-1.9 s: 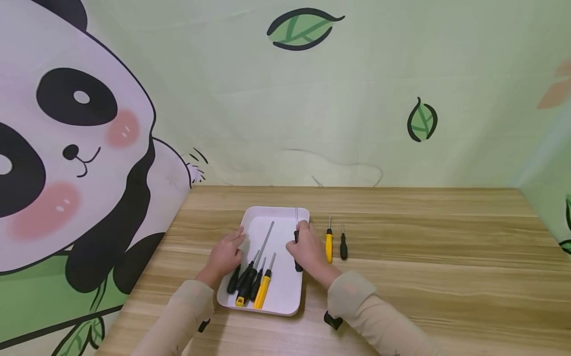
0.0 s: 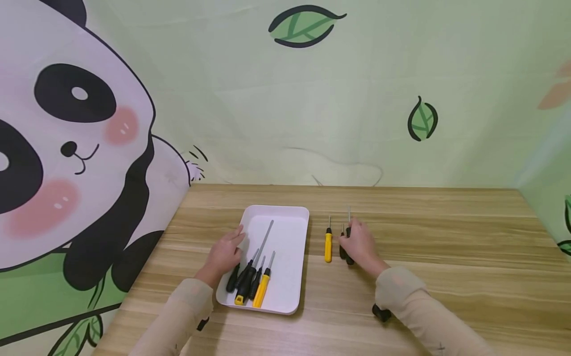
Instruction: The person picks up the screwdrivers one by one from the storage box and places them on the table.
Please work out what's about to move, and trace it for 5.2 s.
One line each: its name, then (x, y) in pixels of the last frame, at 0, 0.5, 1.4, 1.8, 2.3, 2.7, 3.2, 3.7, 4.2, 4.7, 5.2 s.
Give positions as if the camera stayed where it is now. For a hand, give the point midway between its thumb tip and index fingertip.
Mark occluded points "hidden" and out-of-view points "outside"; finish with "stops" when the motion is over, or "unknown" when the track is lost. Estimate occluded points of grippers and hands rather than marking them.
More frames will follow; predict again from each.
medium black-handled screwdriver: (349, 235) (353, 239) (354, 242) stops
right hand: (337, 229) (342, 231) (343, 233) (344, 233) (345, 232) (345, 232) (343, 226) (337, 225) (327, 226) (317, 228) (304, 235)

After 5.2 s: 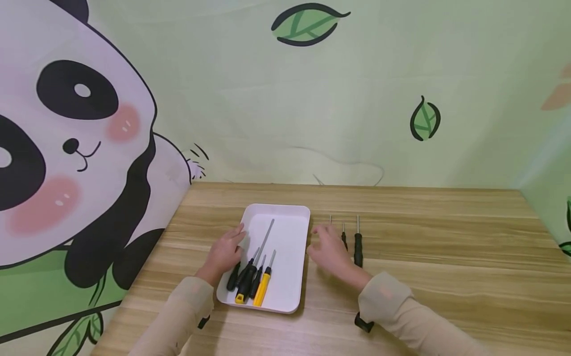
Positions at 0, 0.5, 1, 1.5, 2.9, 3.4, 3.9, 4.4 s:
right hand: (305, 234) (294, 240) (284, 250) (277, 252) (264, 265) stops

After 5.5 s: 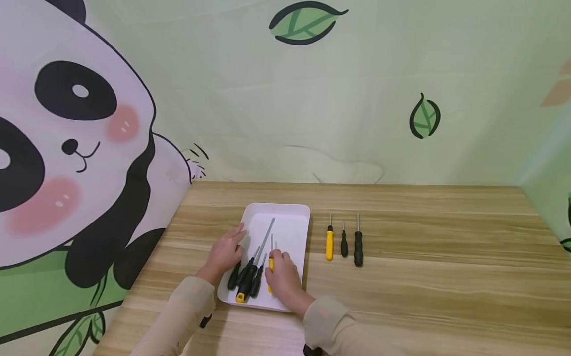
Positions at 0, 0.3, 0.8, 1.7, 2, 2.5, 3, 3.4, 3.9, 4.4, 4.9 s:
yellow-handled screwdriver: (271, 264) (273, 258) (276, 250) (291, 236) (297, 231) (309, 227) (324, 223) (339, 221) (353, 222) (364, 226) (370, 232)
right hand: (267, 255) (269, 250) (272, 242) (284, 231) (291, 226) (302, 222) (317, 218) (328, 218) (342, 218) (352, 220) (358, 225)

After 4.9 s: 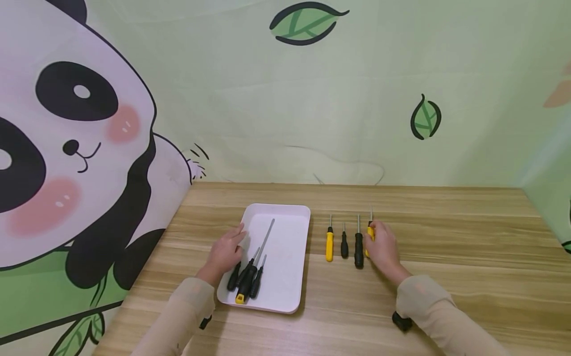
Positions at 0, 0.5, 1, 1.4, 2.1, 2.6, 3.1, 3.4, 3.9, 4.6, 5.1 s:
right hand: (358, 226) (358, 230) (359, 231) (360, 231) (361, 232) (362, 226) (359, 222) (353, 222) (340, 225) (319, 234) (305, 238)

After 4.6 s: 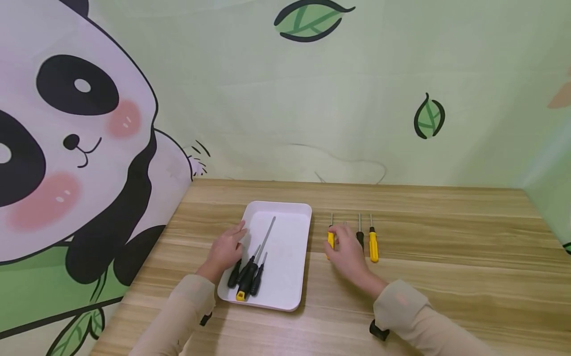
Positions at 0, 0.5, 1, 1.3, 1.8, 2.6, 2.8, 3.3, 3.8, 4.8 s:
right hand: (321, 232) (307, 237) (295, 242) (289, 245) (280, 248) (268, 254) (266, 256) (262, 258) (257, 261) (256, 264)

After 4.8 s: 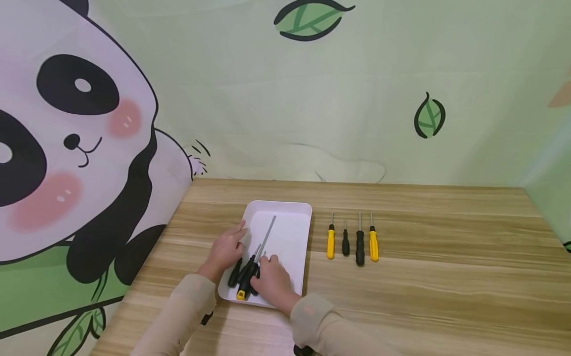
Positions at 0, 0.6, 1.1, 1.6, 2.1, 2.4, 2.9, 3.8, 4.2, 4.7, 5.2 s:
small black-handled screwdriver: (259, 273) (260, 274) (265, 273) (267, 272) (270, 267) (273, 261) (277, 255) (291, 245) (295, 240) (307, 234) (323, 230)
right hand: (257, 263) (258, 266) (260, 268) (262, 268) (265, 258) (267, 255) (271, 251) (284, 241) (288, 236) (300, 230) (313, 225)

